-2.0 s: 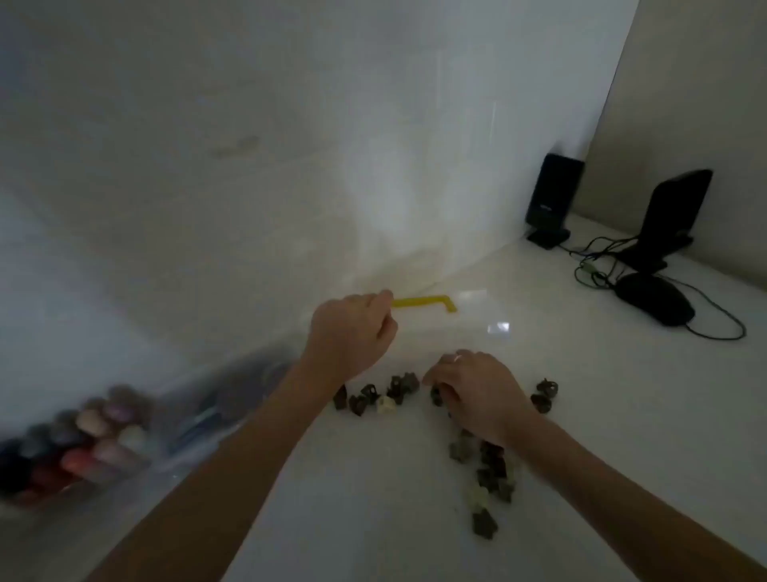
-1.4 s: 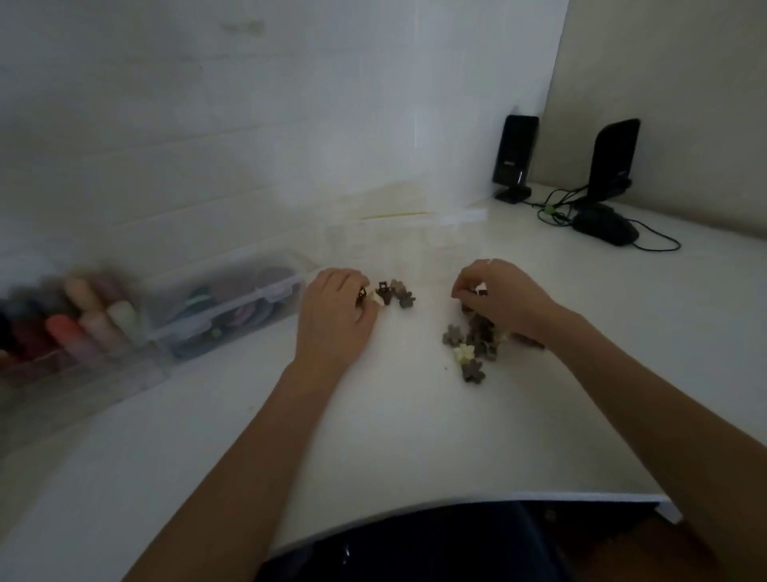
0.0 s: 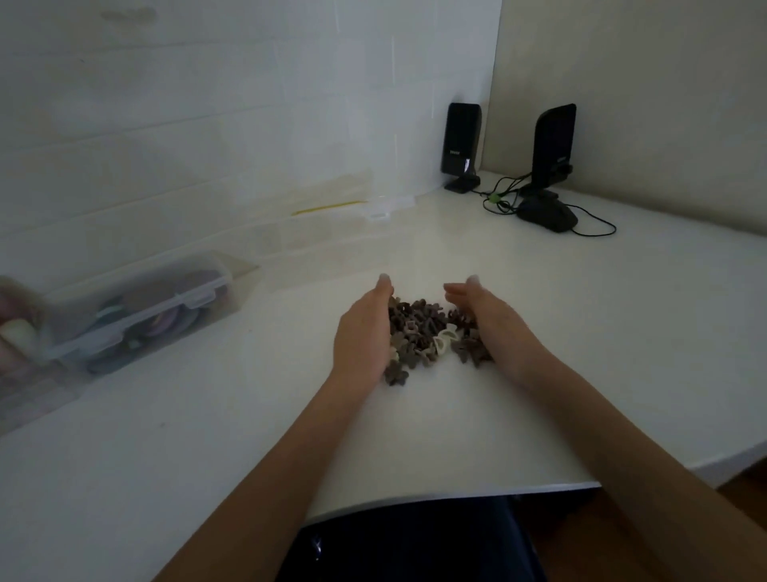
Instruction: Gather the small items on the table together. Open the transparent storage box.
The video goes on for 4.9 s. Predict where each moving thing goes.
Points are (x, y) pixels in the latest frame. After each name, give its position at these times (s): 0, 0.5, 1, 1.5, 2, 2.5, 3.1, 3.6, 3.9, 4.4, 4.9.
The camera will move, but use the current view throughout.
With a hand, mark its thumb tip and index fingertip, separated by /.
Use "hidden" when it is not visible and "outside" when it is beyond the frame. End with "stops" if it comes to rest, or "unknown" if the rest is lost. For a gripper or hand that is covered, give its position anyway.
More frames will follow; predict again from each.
transparent storage box with yellow handle: (336, 238) (336, 238) (336, 238) (336, 238) (353, 258) (324, 300) (326, 276) (330, 254) (325, 242) (332, 252) (336, 253)
pile of small brown and cream hair clips: (429, 337) (453, 351) (433, 359) stops
gray-brown flower hair clip: hidden hidden hidden hidden hidden hidden hidden hidden (378, 276) (370, 254) (350, 262)
left hand: (384, 281)/(400, 296) (405, 283)/(434, 288) (329, 276)/(342, 272) (289, 286)/(295, 275) (282, 265)/(272, 232) (248, 277)/(260, 286) (223, 254)/(257, 274) (217, 225)/(258, 246) (214, 226)/(247, 247) (226, 227)/(254, 248) (230, 224)/(267, 241)
right hand: (470, 273)/(440, 283) (473, 285)/(448, 298) (377, 276)/(370, 270) (329, 256)/(320, 237) (350, 292)/(343, 287) (351, 315)/(349, 313) (449, 300)/(448, 293) (415, 300)/(418, 303) (427, 292)/(426, 285) (426, 272)/(438, 265) (439, 270)/(431, 254)

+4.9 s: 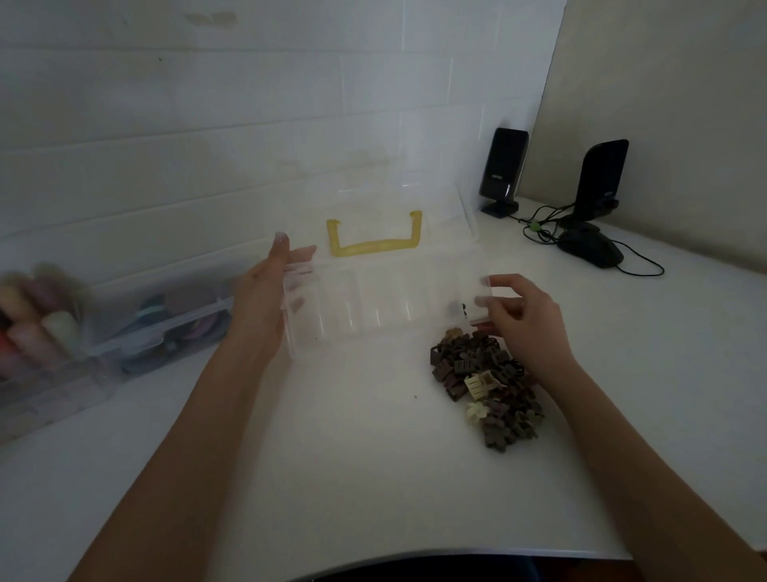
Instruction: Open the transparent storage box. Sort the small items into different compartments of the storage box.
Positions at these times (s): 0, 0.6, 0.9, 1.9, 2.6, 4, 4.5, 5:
transparent storage box with yellow handle: (382, 271) (360, 260) (376, 266) (374, 272) stops
tan flower hair clip: (453, 335) (449, 335) (450, 335) (461, 312) (457, 318) stops
dark brown square hair clip: hidden hidden hidden hidden hidden (457, 357) (458, 312) (425, 317)
left hand: (283, 233)/(316, 253) (283, 246)/(312, 246) (289, 245)/(322, 247) (284, 254)/(321, 254) (284, 257)/(319, 253) (284, 259)/(320, 254) stops
right hand: (489, 299)/(482, 281) (454, 340)/(437, 322) (457, 340)/(437, 325) (468, 307)/(465, 298) (449, 351)/(445, 352) (459, 356)/(450, 352) (464, 311)/(471, 317) (450, 325)/(442, 319)

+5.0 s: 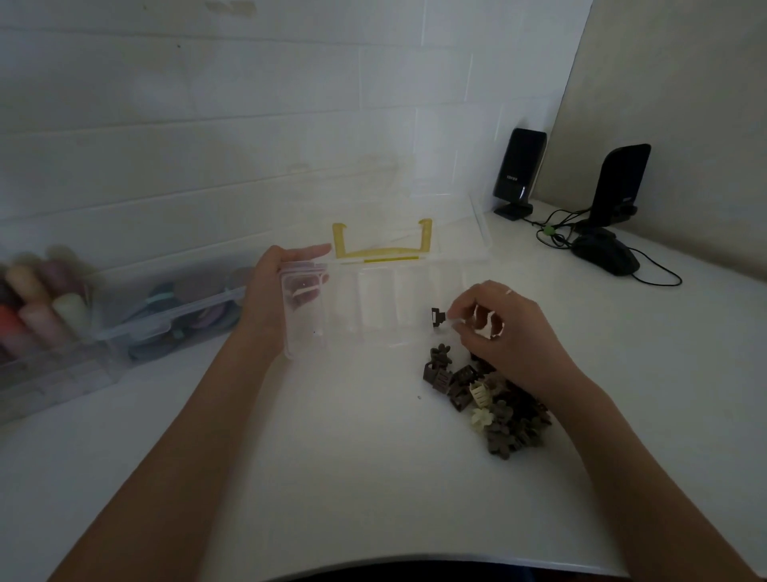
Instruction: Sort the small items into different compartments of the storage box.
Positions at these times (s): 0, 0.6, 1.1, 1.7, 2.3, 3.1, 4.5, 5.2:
brown flower hair clip: (440, 355) (439, 359) (472, 297) (471, 312) stops
brown square hair clip: (435, 377) (435, 377) (435, 377) (427, 370) (434, 340) (434, 322) hidden hidden
brown square hair clip: hidden hidden (428, 386) (428, 386) (428, 386) (423, 385) (433, 300) (433, 300)
brown square hair clip: hidden hidden (453, 388) (453, 388) (453, 388) hidden (436, 382) (435, 361)
right hand: (458, 326)/(450, 320) (445, 366)/(439, 350) (475, 305)/(492, 297) (436, 364)/(423, 349) (438, 333)/(428, 331) (417, 386)/(410, 359) (429, 383)/(431, 363) (437, 365)/(451, 362)

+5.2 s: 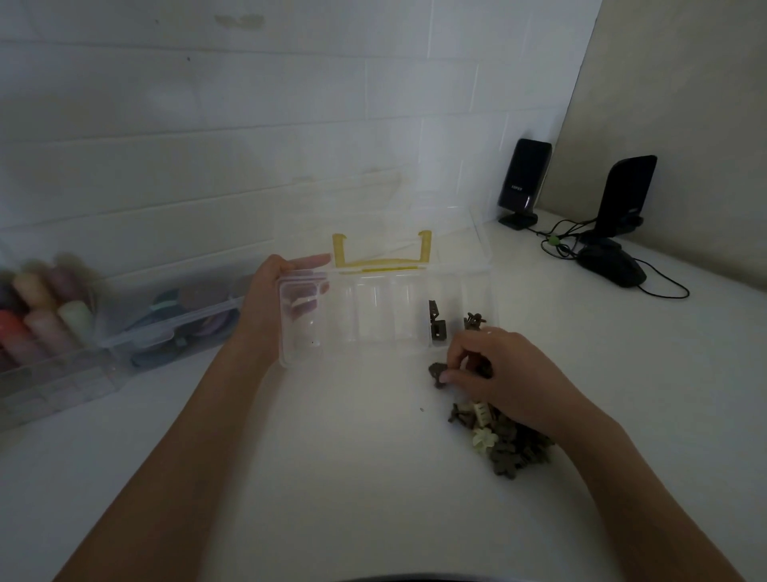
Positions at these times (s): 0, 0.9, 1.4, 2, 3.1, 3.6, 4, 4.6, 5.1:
brown square hair clip: (439, 373) (408, 375) (455, 320) (450, 315) (440, 306) stops
brown flower hair clip: hidden hidden (452, 376) (452, 376) (481, 371) (494, 308) (461, 297) stops
right hand: (440, 377)/(454, 374) (404, 395)/(385, 357) (452, 332)/(453, 315) (453, 309)/(451, 303) (462, 376)/(458, 346) (483, 317)/(478, 298) (510, 324)/(492, 340) (506, 344)/(496, 349) (469, 367)/(474, 362)

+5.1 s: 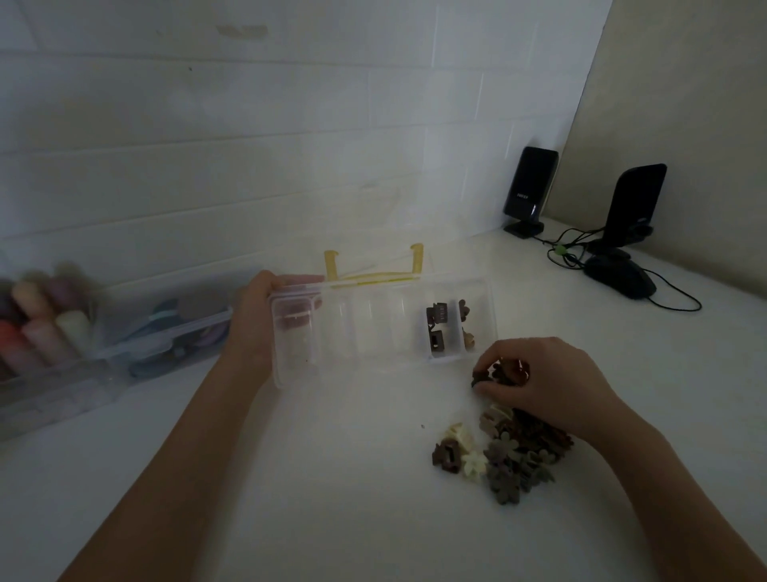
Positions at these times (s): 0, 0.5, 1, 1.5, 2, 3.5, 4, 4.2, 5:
dark brown flower hair clip: (482, 377) (473, 330) (469, 324) (463, 330) stops
brown flower hair clip: hidden (504, 378) (504, 378) (504, 378) (496, 376) (473, 330) (473, 337) stops
taupe flower hair clip: hidden hidden hidden hidden hidden (495, 400) (495, 400) (493, 399) (479, 360)
right hand: (472, 382)/(477, 376) (485, 338)/(485, 330) (484, 359)/(471, 346) (508, 329)/(497, 335) (484, 382)/(477, 373) (479, 340)/(479, 332) (499, 381)/(487, 389) (495, 392)/(469, 391) (481, 347)/(464, 341)

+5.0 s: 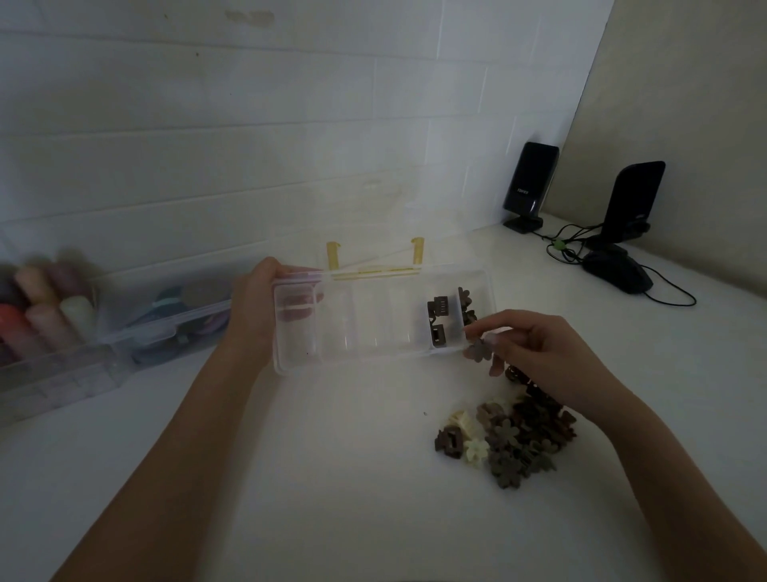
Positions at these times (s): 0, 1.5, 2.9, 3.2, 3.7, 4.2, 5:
taupe flower hair clip: (482, 349) (474, 335) hidden hidden hidden hidden hidden
brown openwork hair clip: hidden hidden (376, 380) (389, 334) (426, 307) (405, 334) (405, 334)
dark brown openwork hair clip: hidden hidden (404, 389) (404, 389) (404, 389) (404, 389) (402, 362)
right hand: (484, 337)/(467, 331) (559, 308)/(532, 307) (377, 393)/(360, 358) (396, 344)/(382, 306) (425, 316)/(436, 306) (406, 350)/(408, 346) (392, 382)/(396, 357)

